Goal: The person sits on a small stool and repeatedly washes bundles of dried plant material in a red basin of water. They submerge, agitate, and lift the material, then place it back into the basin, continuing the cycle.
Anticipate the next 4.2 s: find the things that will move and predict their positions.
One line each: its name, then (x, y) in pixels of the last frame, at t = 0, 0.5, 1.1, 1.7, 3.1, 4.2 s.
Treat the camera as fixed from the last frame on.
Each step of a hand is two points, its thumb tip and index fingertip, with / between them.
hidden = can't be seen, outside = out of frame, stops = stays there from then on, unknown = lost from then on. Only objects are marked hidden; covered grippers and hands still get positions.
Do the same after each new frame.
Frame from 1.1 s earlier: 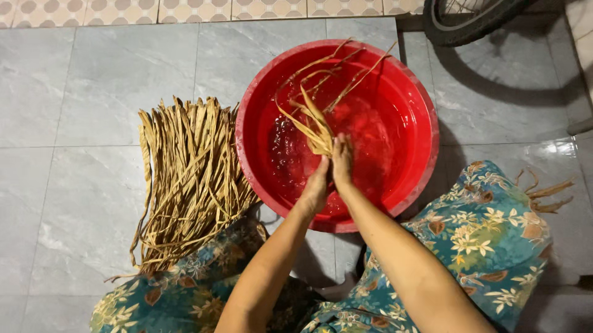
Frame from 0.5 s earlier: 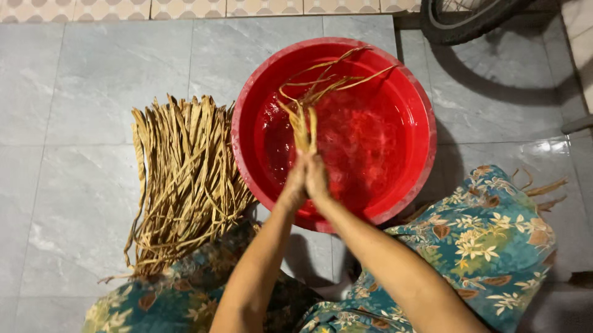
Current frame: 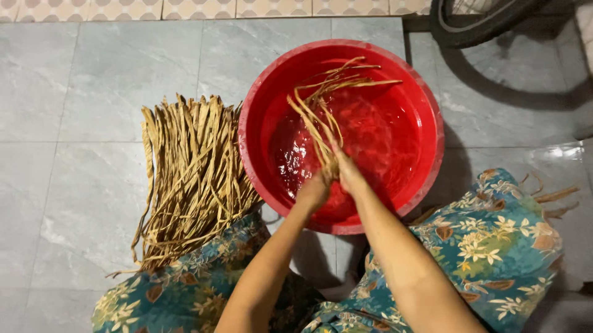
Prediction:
small bundle of dried plant stalks: (324, 150) (307, 141) (299, 133) (346, 146) (332, 153) (360, 172)
left hand: (333, 174)/(332, 177) (303, 138)/(322, 148) (301, 125)/(319, 132) (352, 173)/(347, 180) (333, 157)/(337, 168) (353, 186)/(348, 200)
right hand: (328, 134)/(315, 142) (304, 148)/(305, 153) (301, 137)/(303, 135) (334, 127)/(328, 128) (325, 124)/(323, 129) (388, 104)/(375, 113)

